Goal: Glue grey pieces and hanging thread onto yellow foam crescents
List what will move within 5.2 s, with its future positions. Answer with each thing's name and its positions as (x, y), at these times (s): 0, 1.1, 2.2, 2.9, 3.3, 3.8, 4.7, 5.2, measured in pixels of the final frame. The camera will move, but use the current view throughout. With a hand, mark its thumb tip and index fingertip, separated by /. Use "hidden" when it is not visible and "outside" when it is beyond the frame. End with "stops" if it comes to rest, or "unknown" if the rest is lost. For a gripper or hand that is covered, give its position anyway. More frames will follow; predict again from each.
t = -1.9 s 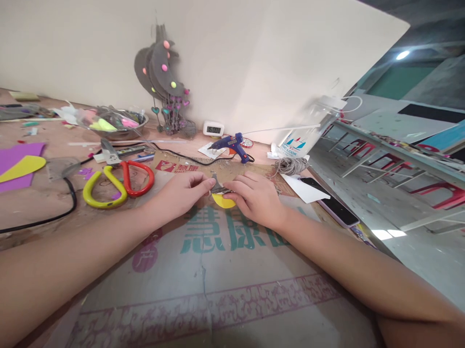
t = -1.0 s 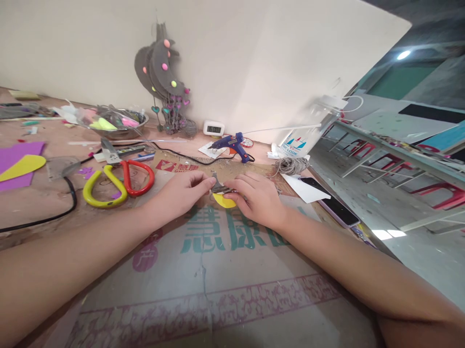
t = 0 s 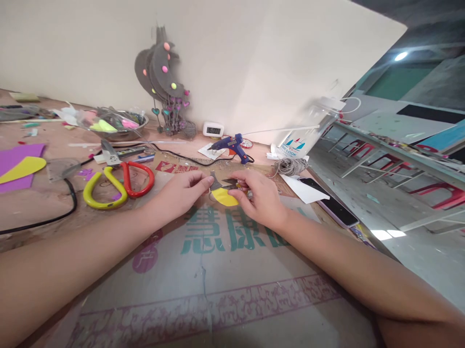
small dark thread snips: (235, 185) (237, 199) (228, 185) (227, 187) stops
left hand: (215, 178)/(206, 193) (219, 190)/(213, 196) (215, 179)/(206, 192) stops
right hand: (229, 192)/(228, 178) (231, 193)/(229, 195) (229, 190)/(225, 181) (230, 191)/(224, 183) stops

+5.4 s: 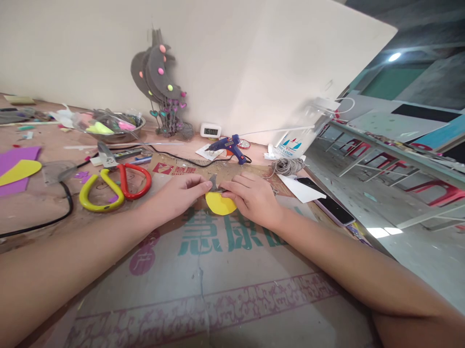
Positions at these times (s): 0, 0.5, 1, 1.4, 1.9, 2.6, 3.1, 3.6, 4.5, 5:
small dark thread snips: (223, 190) (225, 186) (235, 192) (234, 197) (236, 192) (236, 193) (236, 192) (227, 184) (228, 198) (230, 196)
left hand: (213, 183)/(205, 196) (213, 181)/(205, 193) (209, 176)/(207, 188) (218, 187)/(209, 195) (214, 182)/(210, 190) (214, 186)/(212, 193) (212, 179)/(209, 190) (213, 180)/(205, 194) (212, 186)/(216, 188) (218, 184)/(219, 190)
right hand: (224, 194)/(220, 187) (226, 192)/(223, 182) (228, 195)/(226, 188) (237, 196)/(228, 194) (236, 192)/(231, 190) (236, 194)/(229, 192) (231, 192)/(229, 190) (226, 190)/(224, 181) (216, 209)/(224, 196) (228, 199)/(223, 192)

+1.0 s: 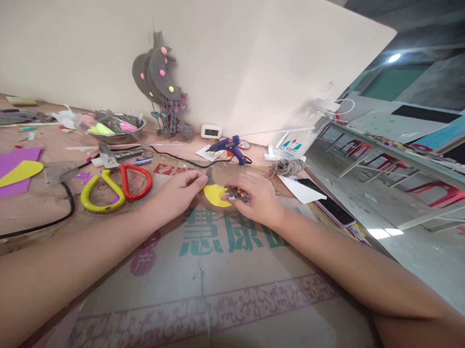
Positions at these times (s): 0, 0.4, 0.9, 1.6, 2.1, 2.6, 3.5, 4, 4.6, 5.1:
yellow foam crescent with grey tip: (217, 194) (218, 198) (219, 195) (219, 196) (219, 196) (222, 199) (221, 207) (224, 207) (223, 206) (219, 199)
small dark thread snips: (235, 193) (234, 198) (237, 193) (237, 194) (237, 193) (227, 185) (229, 199) (231, 197) stops
left hand: (210, 177)/(208, 189) (219, 188)/(210, 196) (215, 183)/(211, 191) (215, 187)/(213, 194) (213, 180)/(210, 191) (214, 181)/(206, 195) (213, 187)/(217, 189) (219, 185)/(220, 191) (216, 187)/(211, 198) (211, 178)/(210, 183)
right hand: (228, 196)/(227, 189) (238, 197)/(229, 195) (237, 193)/(231, 191) (237, 195)/(230, 193) (232, 193)/(230, 191) (226, 191)/(225, 182) (217, 210)/(225, 197) (229, 200)/(223, 193) (223, 198)/(224, 190) (235, 199)/(224, 193)

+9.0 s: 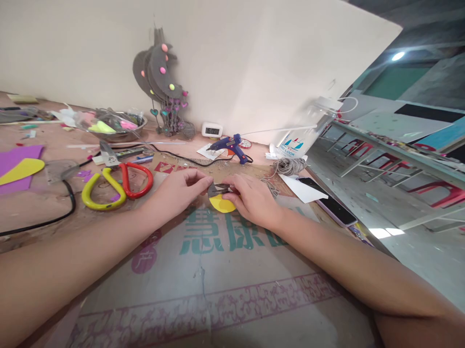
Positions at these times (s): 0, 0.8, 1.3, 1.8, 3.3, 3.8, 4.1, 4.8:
yellow foam crescent with grey tip: (222, 202) (221, 204) (222, 204) (222, 198) (222, 192) (223, 191) (223, 192) (220, 198)
small dark thread snips: (226, 189) (221, 192) (221, 193) (232, 185) (241, 189) (243, 188) (242, 188) (235, 187)
right hand: (223, 194)/(223, 185) (222, 197)/(220, 188) (222, 196)/(222, 189) (227, 192)/(226, 180) (231, 190)/(231, 190) (232, 186)/(231, 188) (230, 188)/(230, 189) (231, 194)/(227, 183)

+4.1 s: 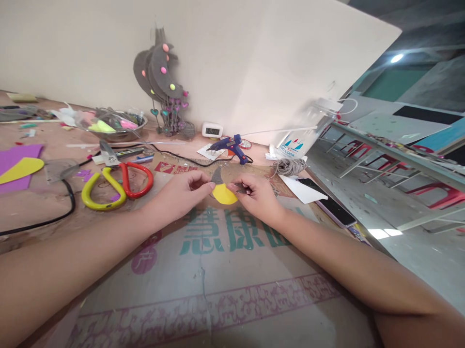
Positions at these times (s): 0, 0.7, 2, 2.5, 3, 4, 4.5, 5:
yellow foam crescent with grey tip: (223, 192) (221, 198) (220, 200) stops
small dark thread snips: (243, 189) (235, 188) (222, 191) (223, 192) (223, 190) (223, 192) stops
right hand: (231, 189)/(230, 190) (232, 194)/(228, 183) (227, 195)/(221, 186) (227, 194)/(221, 188) (226, 196)/(222, 188) stops

